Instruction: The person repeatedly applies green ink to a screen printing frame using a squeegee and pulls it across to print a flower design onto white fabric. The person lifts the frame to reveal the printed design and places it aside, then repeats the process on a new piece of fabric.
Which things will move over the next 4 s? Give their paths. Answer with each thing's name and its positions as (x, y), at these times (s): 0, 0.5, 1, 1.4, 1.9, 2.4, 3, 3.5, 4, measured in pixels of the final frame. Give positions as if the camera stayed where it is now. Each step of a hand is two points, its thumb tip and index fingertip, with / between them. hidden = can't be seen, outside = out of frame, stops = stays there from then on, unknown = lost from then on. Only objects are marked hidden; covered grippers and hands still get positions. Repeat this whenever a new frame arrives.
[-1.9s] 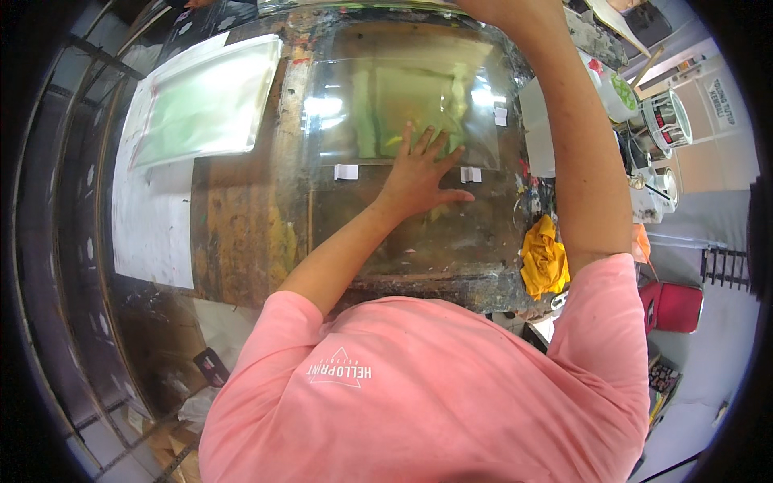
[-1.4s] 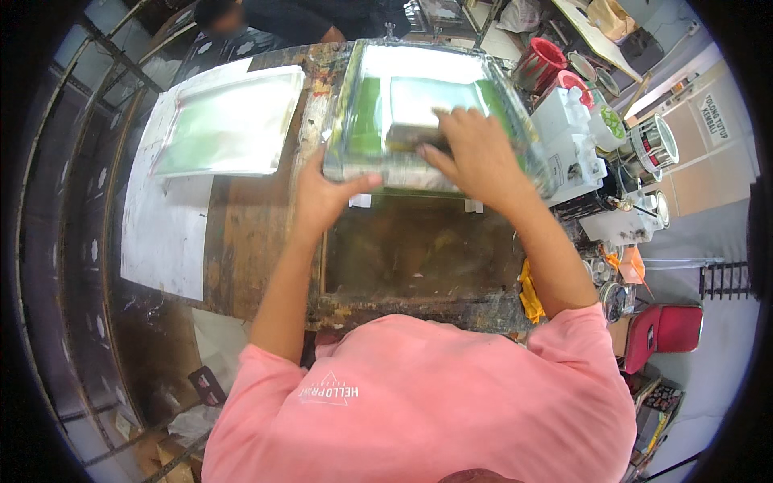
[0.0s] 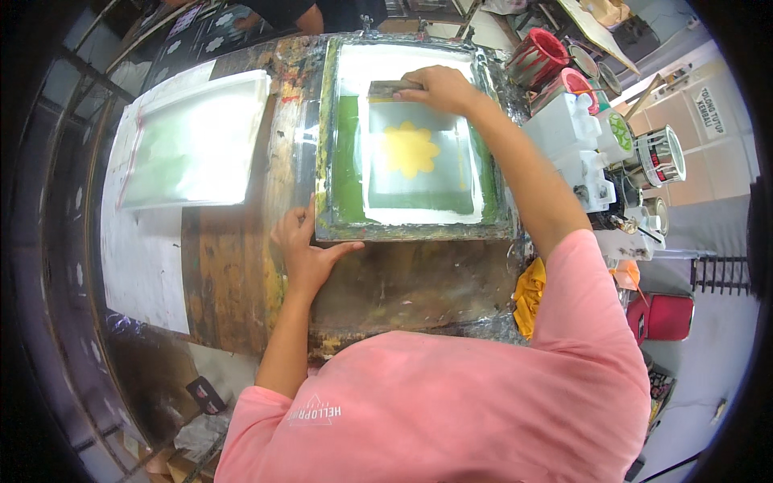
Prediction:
screen printing frame: (413, 139) (414, 140) (430, 130) (422, 71) (427, 36) (401, 34) (402, 41) (422, 47) (412, 52)
wooden squeegee: (402, 91) (404, 152) (415, 143) (404, 18) outside outside outside outside hidden
clear plastic sheet: hidden hidden (406, 213) (404, 157) (414, 143) (237, 109) (216, 62) hidden hidden
clear plastic sheet: hidden hidden hidden hidden hidden hidden (194, 144) (252, 119) (404, 154)
left hand: (358, 246)/(314, 195) (359, 242)/(315, 193) (342, 169)/(296, 131) (361, 224)/(311, 187) (352, 155)/(314, 127) (183, 144)/(165, 128) (222, 178)/(210, 163) (290, 150)/(286, 158) (464, 241)/(438, 174)
right hand: (396, 97)/(408, 88) (400, 167)/(415, 152) (423, 149)/(445, 131) (439, 17)/(469, 33) outside/(470, 11) outside (435, 4)/outside (433, 10)/(460, 3) outside/(470, 5)

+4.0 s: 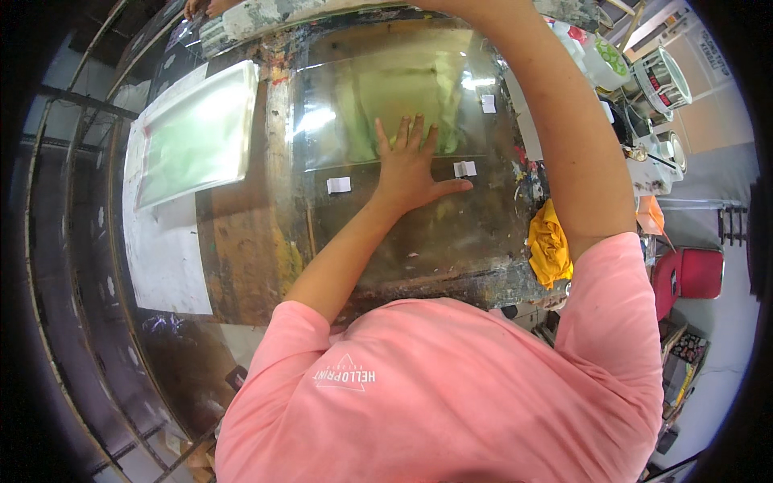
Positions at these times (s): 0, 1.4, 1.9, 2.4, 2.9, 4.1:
screen printing frame: (350, 7) (403, 95) (398, 95) (400, 94) (400, 93) (347, 2)
wooden squeegee: hidden (400, 167) (385, 67) (387, 61) (396, 145) outside
clear plastic sheet: (393, 111) hidden hidden hidden hidden (324, 97)
left hand: (467, 188)/(431, 126) (364, 201)/(319, 168) (366, 208)/(318, 168) (365, 203)/(310, 162) (350, 180)/(303, 151) (245, 134)/(219, 114)
right hand: outside (401, 180)/(410, 162) (381, 79)/(393, 67) (383, 72)/(394, 61) (402, 159)/(412, 136) outside

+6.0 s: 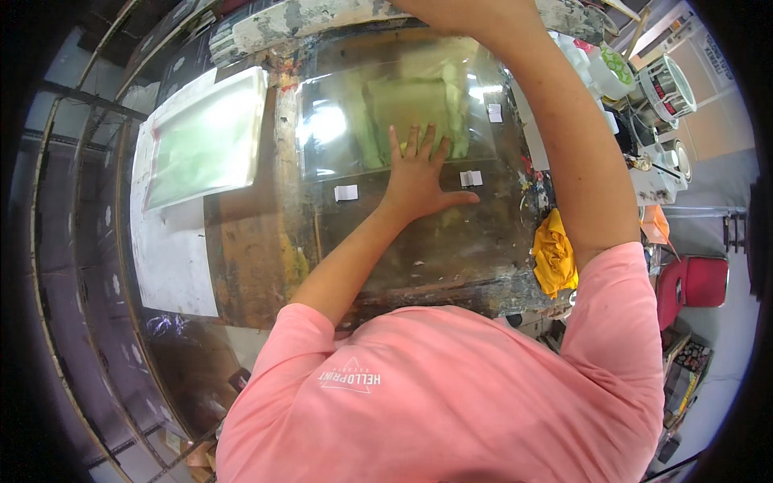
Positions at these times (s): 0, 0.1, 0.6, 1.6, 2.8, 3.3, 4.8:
screen printing frame: (362, 14) (363, 13) (334, 21) (406, 102) (403, 92) (366, 50) (349, 13)
wooden squeegee: hidden hidden hidden (410, 173) (407, 154) (365, 16) outside
left hand: (471, 198)/(444, 134) (473, 201)/(448, 137) (472, 200)/(450, 146) (376, 208)/(324, 165) (372, 199)/(319, 160) (353, 144)/(284, 106) (216, 164)/(188, 152)
right hand: outside outside outside (414, 187)/(422, 168) (411, 163)/(425, 146) (372, 18)/(400, 4) outside

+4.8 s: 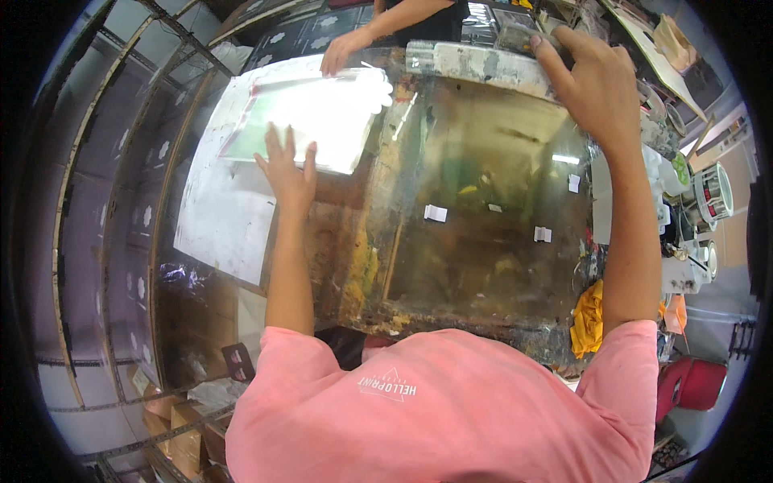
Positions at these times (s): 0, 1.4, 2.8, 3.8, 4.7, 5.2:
screen printing frame: (507, 66) (507, 71) (505, 153) (501, 151) (513, 92) (511, 62)
wooden squeegee: (525, 36) hidden (493, 218) (500, 132) (518, 56) (521, 35)
clear plastic sheet: (296, 135) (490, 166) hidden hidden (494, 166) (502, 154)
left hand: (313, 145)/(288, 122) (548, 255)/(534, 192) (451, 237)/(416, 193) (456, 237)/(414, 180) (458, 220)/(420, 172) (466, 154)/(432, 128)
right hand: (540, 43)/(560, 44) (539, 29)/(562, 47) (490, 231)/(503, 220) (497, 141)/(508, 133) (528, 65)/(555, 63) (537, 35)/(565, 52)

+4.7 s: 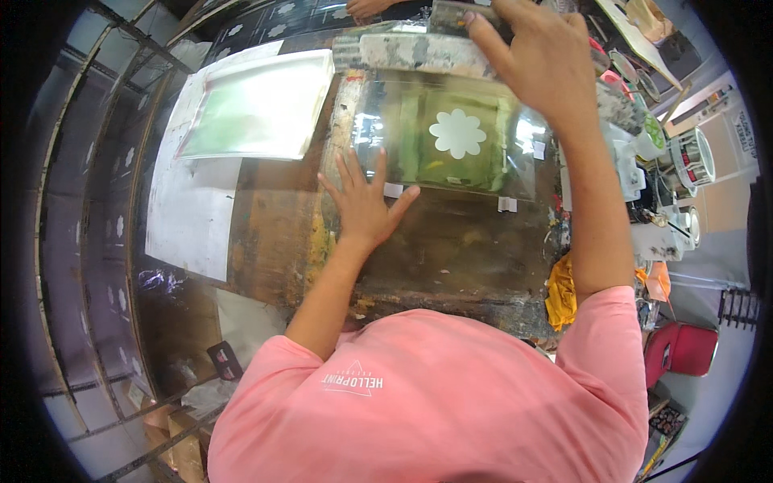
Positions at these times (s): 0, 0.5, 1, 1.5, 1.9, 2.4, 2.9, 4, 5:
screen printing frame: (459, 56) (456, 25) (454, 32) (454, 27) (454, 37) (463, 39) (452, 39) (465, 124) (463, 121)
wooden squeegee: (463, 18) outside outside outside (468, 2) hidden hidden (455, 190) (454, 134)
clear plastic sheet: (453, 136) (460, 123) (318, 77) (298, 29) hidden hidden hidden hidden hidden
clear plastic sheet: hidden hidden hidden (260, 108) (285, 98) (449, 131) (452, 140) hidden hidden
left hand: (418, 194)/(375, 148) (420, 125)/(383, 103) (260, 97)/(239, 88) (291, 139)/(276, 120) (305, 112)/(305, 114) (501, 220)/(486, 155) (515, 235)/(505, 167) (409, 215)/(376, 168) (410, 212)/(368, 158)
right hand: (473, 25)/(505, 23) outside/(516, 11) (477, 1)/outside outside/(513, 8) (479, 4)/(514, 18) outside/(500, 14) outside/(505, 3) (451, 202)/(464, 190) (452, 145)/(467, 134)

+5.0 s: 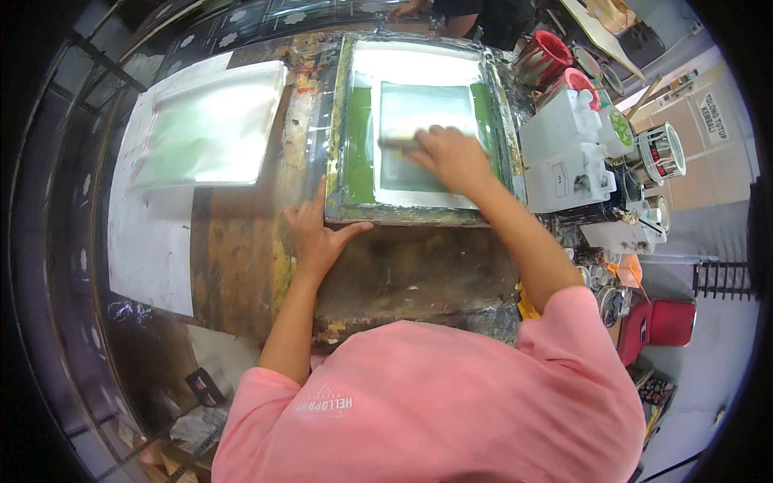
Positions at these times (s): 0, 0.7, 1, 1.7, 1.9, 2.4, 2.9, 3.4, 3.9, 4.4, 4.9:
screen printing frame: (420, 130) (431, 84) (439, 40) (410, 31) (403, 30) (408, 38) (422, 36) (418, 45) (403, 51) (417, 53) (427, 130)
wooden squeegee: (411, 144) (428, 44) (431, 28) outside outside outside hidden hidden hidden hidden (424, 150)
clear plastic sheet: hidden (416, 149) (414, 146) (272, 102) (236, 98) (243, 51) hidden hidden hidden hidden hidden
clear plastic sheet: hidden hidden hidden hidden hidden (209, 129) (362, 124) (408, 144) (409, 147) (408, 152) hidden
left hand: (371, 229)/(323, 177) (376, 186)/(320, 138) (383, 217)/(336, 175) (206, 128)/(185, 110) (186, 138)/(159, 131) (232, 156)/(226, 146) (399, 165)/(379, 151) (474, 237)/(457, 169) (476, 242)/(462, 176) (406, 144)/(374, 133) (376, 222)/(328, 173)
right hand: (409, 156)/(425, 142) (438, 45)/(462, 39) outside/(471, 8) outside/(481, 11) outside outside/(483, 19) (448, 1)/(480, 16) outside/(471, 7) outside/(472, 9) (439, 8)/(467, 8) (427, 156)/(429, 143)

